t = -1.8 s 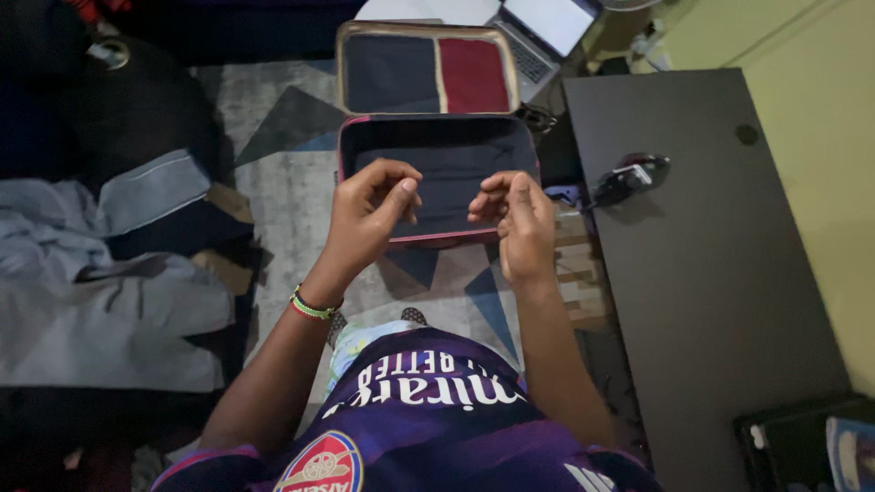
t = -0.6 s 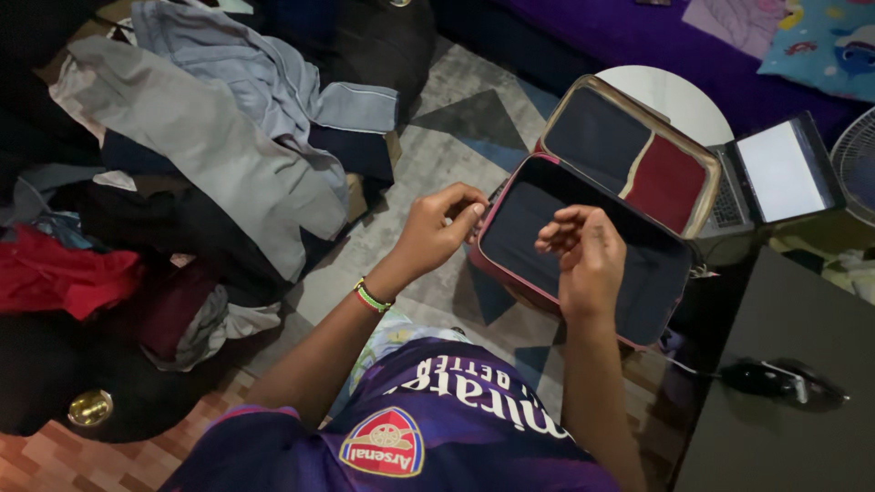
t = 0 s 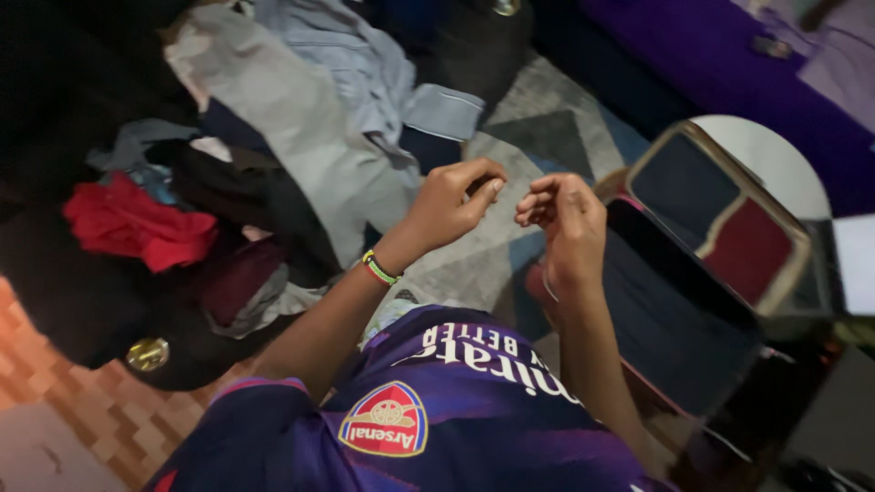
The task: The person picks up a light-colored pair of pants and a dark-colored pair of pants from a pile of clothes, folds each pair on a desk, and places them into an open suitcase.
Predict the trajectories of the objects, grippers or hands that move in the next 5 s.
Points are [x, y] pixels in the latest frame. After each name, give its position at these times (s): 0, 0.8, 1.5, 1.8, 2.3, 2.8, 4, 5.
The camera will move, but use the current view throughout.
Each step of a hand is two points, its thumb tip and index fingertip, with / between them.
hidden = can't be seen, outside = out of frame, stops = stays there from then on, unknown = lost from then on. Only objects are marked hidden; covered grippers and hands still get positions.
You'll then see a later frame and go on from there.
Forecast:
light blue inside-out jeans: [358, 68] [358, 68] [358, 68] outside outside outside [546, 134] [861, 399]
left hand: [500, 181]/[502, 178] [310, 41]/[319, 38] [340, 39]/[341, 37] [342, 50]/[342, 44] [313, 17]/[329, 39] [291, 2]/[300, 4] [488, 134]/[515, 150] [781, 319]/[795, 334]
right hand: [572, 181]/[538, 188] [305, 32]/[305, 40] [362, 28]/[363, 35] [380, 31]/[395, 36] [329, 24]/[334, 22] [295, 31]/[298, 29] [515, 173]/[561, 161] [686, 379]/[703, 370]

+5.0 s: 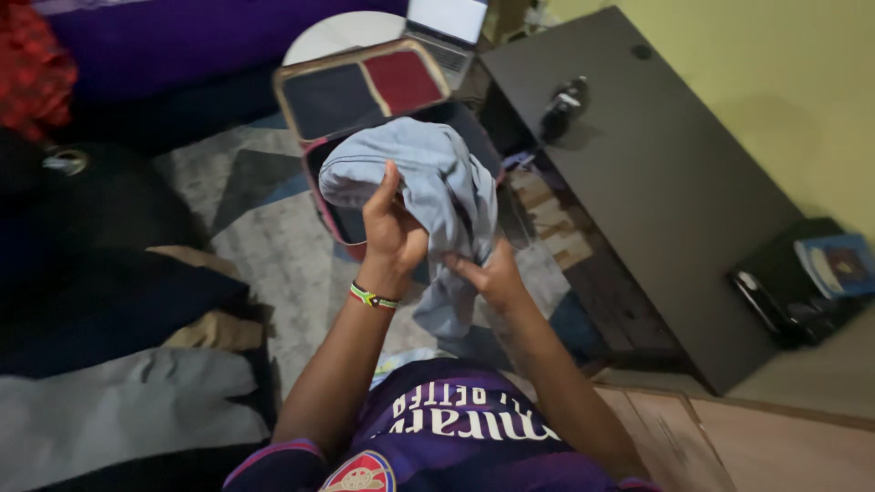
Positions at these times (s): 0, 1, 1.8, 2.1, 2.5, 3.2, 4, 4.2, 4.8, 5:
light blue inside-out jeans: [427, 191] [651, 94] [618, 118] [604, 144] [597, 129] stops
black and silver clothes iron: [563, 108] [563, 108] [563, 108] [563, 108] [563, 108] [476, 100] outside outside outside outside
left hand: [389, 166]/[412, 155] [581, 188]/[587, 176] [578, 176]/[589, 158] [542, 200]/[540, 192] [492, 176]/[484, 175] [468, 123]/[462, 103] [449, 48]/[450, 20] [449, 48]/[449, 19] [499, 107]/[499, 94] [567, 138]/[559, 122]
right hand: [446, 259]/[451, 230] [599, 143]/[660, 116] [611, 166]/[621, 146] [581, 207]/[581, 184] [576, 196]/[577, 198] [468, 141]/[476, 135] [450, 69]/[455, 65] [451, 66]/[455, 59] [550, 90]/[554, 87] [649, 114]/[658, 110]

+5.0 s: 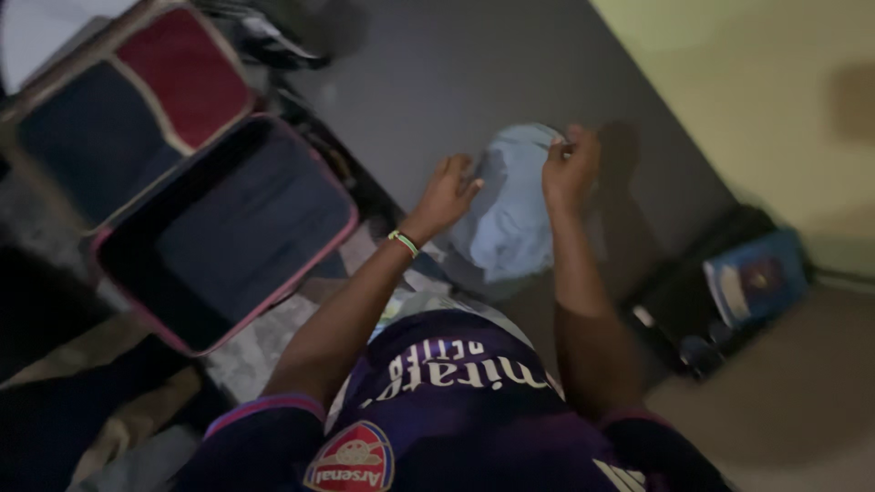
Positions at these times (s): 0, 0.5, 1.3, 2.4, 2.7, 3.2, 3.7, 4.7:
light blue inside-out jeans: [517, 202] [498, 232] [486, 146] [465, 93] [462, 111] [464, 109] [456, 105] [500, 90]
left hand: [478, 183]/[466, 163] [506, 167]/[499, 171] [439, 118]/[479, 100] [494, 193]/[497, 199] [464, 150]/[491, 155] [486, 141]/[491, 137] [490, 224]/[484, 232] [470, 164]/[467, 162]
right hand: [556, 139]/[565, 132] [515, 166]/[512, 161] [488, 168]/[481, 143] [509, 175]/[533, 159] [486, 171]/[484, 158] [553, 153]/[542, 171] [519, 189]/[536, 192] [541, 21]/outside

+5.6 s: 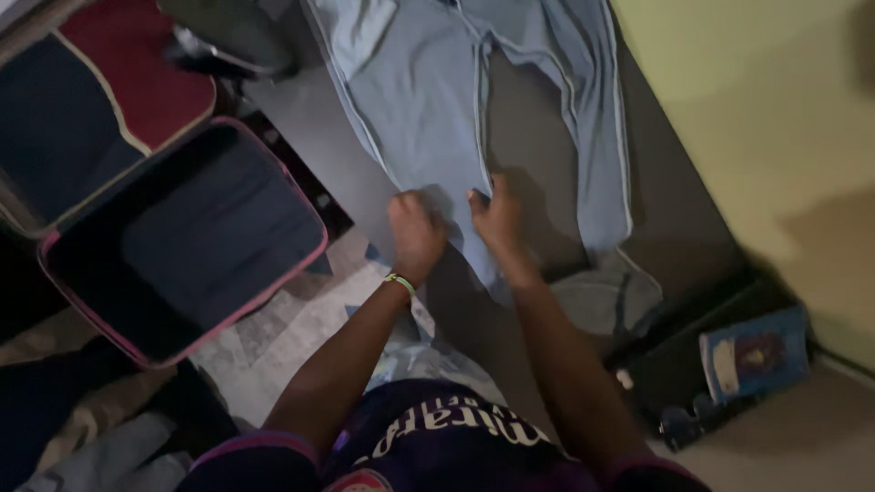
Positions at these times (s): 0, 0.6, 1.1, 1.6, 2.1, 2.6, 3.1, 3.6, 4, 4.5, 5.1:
light blue inside-out jeans: [458, 96] [437, 168] [432, 199] [419, 197] [421, 215] [425, 228] [439, 239] [425, 215] stops
left hand: [434, 212]/[420, 194] [417, 234]/[433, 227] [455, 276]/[457, 263] [451, 261]/[449, 262] [460, 261]/[468, 263] [450, 259]/[453, 262] [470, 316]/[463, 313] [438, 234]/[440, 200] [438, 215]/[412, 176] [422, 233]/[420, 203] [407, 141]/[392, 104]
right hand: [470, 189]/[488, 174] [460, 271]/[458, 255] [480, 274]/[484, 266] [477, 262]/[488, 252] [468, 259]/[478, 243] [487, 249]/[501, 251] [530, 282]/[531, 277] [430, 231]/[440, 208] [479, 275]/[504, 247] [425, 226]/[429, 204] [463, 189]/[483, 168]

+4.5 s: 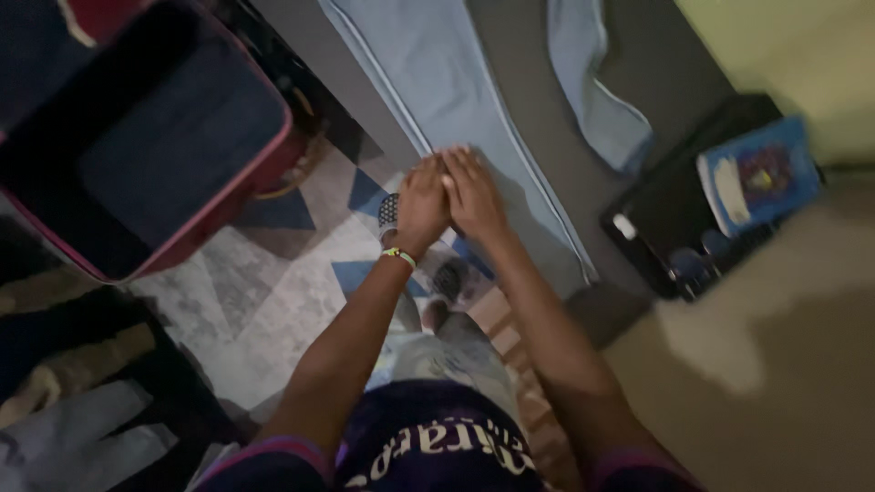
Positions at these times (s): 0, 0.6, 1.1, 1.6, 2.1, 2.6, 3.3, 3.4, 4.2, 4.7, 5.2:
light blue inside-out jeans: [458, 96] [458, 96] [458, 96] [510, 28] [493, 49] [493, 49] [493, 49] [493, 49] [493, 49] [476, 46] [503, 98]
left hand: [448, 185]/[445, 151] [430, 78]/[412, 34] [425, 73]/[412, 36] [435, 50]/[433, 41] outside [440, 40]/outside [480, 103]/[463, 51] [481, 126]/[472, 76] [511, 168]/[505, 161] [596, 120]/[647, 65] outside
right hand: [452, 176]/[455, 152] [494, 132]/[517, 106] [451, 7]/outside [461, 7]/outside [447, 14]/outside [463, 1]/outside [490, 161]/[500, 124] [508, 167]/[518, 136] [581, 204]/[619, 194] [706, 129]/[718, 125] [700, 57]/[739, 39]

